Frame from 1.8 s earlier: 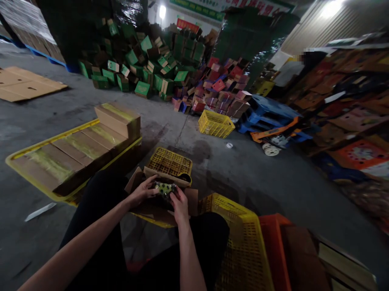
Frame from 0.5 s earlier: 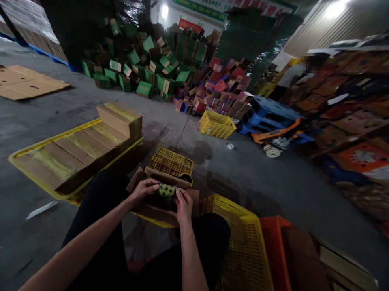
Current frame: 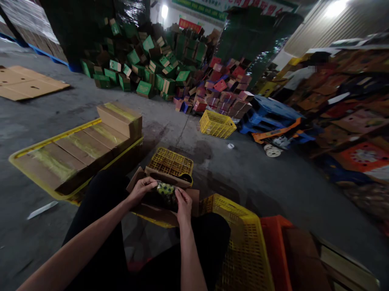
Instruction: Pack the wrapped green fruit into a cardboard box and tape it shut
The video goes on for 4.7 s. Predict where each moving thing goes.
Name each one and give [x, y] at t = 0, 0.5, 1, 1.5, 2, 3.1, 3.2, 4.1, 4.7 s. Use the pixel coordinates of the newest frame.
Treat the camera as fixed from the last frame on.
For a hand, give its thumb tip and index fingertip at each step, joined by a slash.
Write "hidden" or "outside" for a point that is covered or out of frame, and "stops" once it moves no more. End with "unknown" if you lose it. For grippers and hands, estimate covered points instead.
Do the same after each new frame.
left hand: [157, 183]/[156, 186] [158, 185]/[160, 182] [157, 183]/[157, 185] [158, 187]/[162, 181] [157, 183]/[159, 183] [159, 190]/[161, 179] [160, 191]/[162, 182] [159, 187]/[159, 186] [160, 188]/[160, 185]

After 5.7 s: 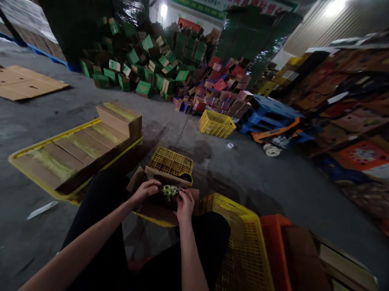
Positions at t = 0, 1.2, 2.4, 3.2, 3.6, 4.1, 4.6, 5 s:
plastic-wrapped green spotted fruit: [170, 192] [167, 192] [166, 189] [166, 190] [165, 188] stops
left hand: [159, 187]/[160, 186] [158, 190]/[160, 187] [161, 193]/[164, 180] [160, 191]/[161, 186] [161, 191]/[163, 179] [161, 193]/[161, 177] [160, 192]/[161, 177] [161, 194]/[161, 183]
right hand: [181, 191]/[182, 191] [178, 192]/[181, 181] [170, 192]/[172, 185] [168, 193]/[171, 184] [169, 193]/[172, 183] [166, 195]/[169, 185] stops

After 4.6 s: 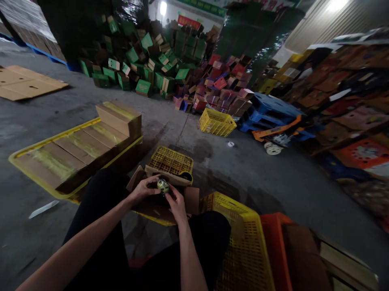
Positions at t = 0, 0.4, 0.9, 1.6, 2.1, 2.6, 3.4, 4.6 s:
plastic-wrapped green spotted fruit: [163, 186] [162, 187] [166, 189] [164, 188] [150, 181] [147, 185] hidden hidden
plastic-wrapped green spotted fruit: hidden hidden hidden hidden hidden hidden [166, 195] [149, 190]
left hand: [160, 191]/[161, 175] [161, 193]/[161, 182] [160, 191]/[161, 175] [157, 181]/[160, 181] [152, 185]/[151, 179] [144, 188]/[153, 181] [161, 202]/[165, 187] [147, 194]/[152, 187]
right hand: [166, 193]/[168, 183] [165, 193]/[166, 183] [173, 190]/[174, 184] [173, 190]/[172, 187] [168, 190]/[167, 188] [155, 197]/[155, 202] [181, 187]/[173, 188] [164, 196]/[164, 200]

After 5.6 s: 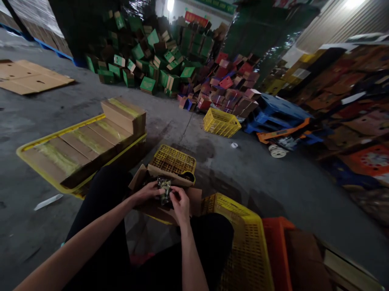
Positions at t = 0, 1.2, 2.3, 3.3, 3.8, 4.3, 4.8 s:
plastic-wrapped green spotted fruit: [165, 191] [167, 195] [169, 187] [151, 188] hidden hidden hidden
left hand: [165, 190]/[168, 183] [165, 201]/[172, 190] [163, 189]/[164, 177] [152, 193]/[156, 190] [162, 180]/[163, 179] [161, 183]/[159, 185] [161, 181]/[162, 181]
right hand: [172, 192]/[171, 187] [179, 189]/[179, 184] [181, 190]/[180, 189] [171, 186]/[168, 188] [184, 187]/[179, 184] [176, 188]/[179, 180] [179, 187]/[180, 182]

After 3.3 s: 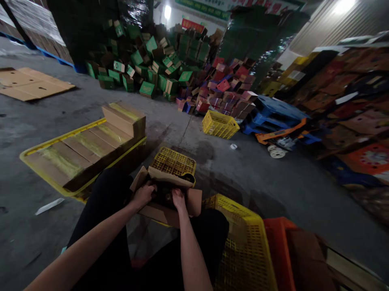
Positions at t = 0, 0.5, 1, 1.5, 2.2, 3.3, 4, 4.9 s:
plastic-wrapped green spotted fruit: hidden [168, 185] [168, 187] [169, 187] [169, 187] [167, 185] [166, 186] [154, 184]
left hand: [153, 195]/[156, 191] [162, 181]/[164, 180] [162, 184]/[160, 186] [161, 183]/[163, 182] [161, 181]/[162, 183] [161, 183]/[163, 180] [164, 190]/[164, 180] [154, 185]/[157, 177]
right hand: [172, 188]/[168, 190] [184, 188]/[179, 185] [176, 189]/[179, 181] [179, 188]/[180, 184] [180, 187]/[181, 186] [178, 187]/[175, 185] [175, 189]/[173, 186] [173, 194]/[171, 191]

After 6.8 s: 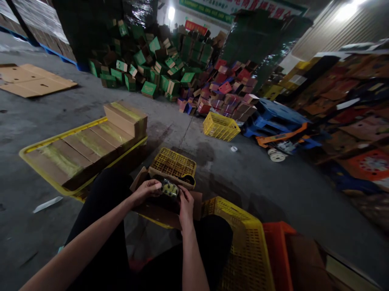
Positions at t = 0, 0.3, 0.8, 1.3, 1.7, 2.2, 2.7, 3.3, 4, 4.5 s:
plastic-wrapped green spotted fruit: [170, 190] [171, 189] [170, 189] [169, 191] [167, 191] [168, 194] [167, 195] [163, 184] [164, 191] [154, 184]
left hand: [162, 185]/[160, 187] [162, 188]/[161, 187] [160, 187]/[158, 183] [160, 188]/[162, 184] [165, 197]/[169, 184] [165, 191]/[170, 190] [163, 190]/[169, 195] [162, 185]/[165, 184] [160, 182]/[160, 175] [157, 186]/[155, 181]
right hand: [181, 189]/[178, 186] [184, 189]/[183, 183] [181, 191]/[180, 192] [178, 192]/[177, 194] [177, 192]/[177, 194] [179, 191]/[176, 192] [177, 190]/[175, 190] [167, 193]/[167, 196] [176, 191]/[174, 194] [173, 203]/[168, 197]

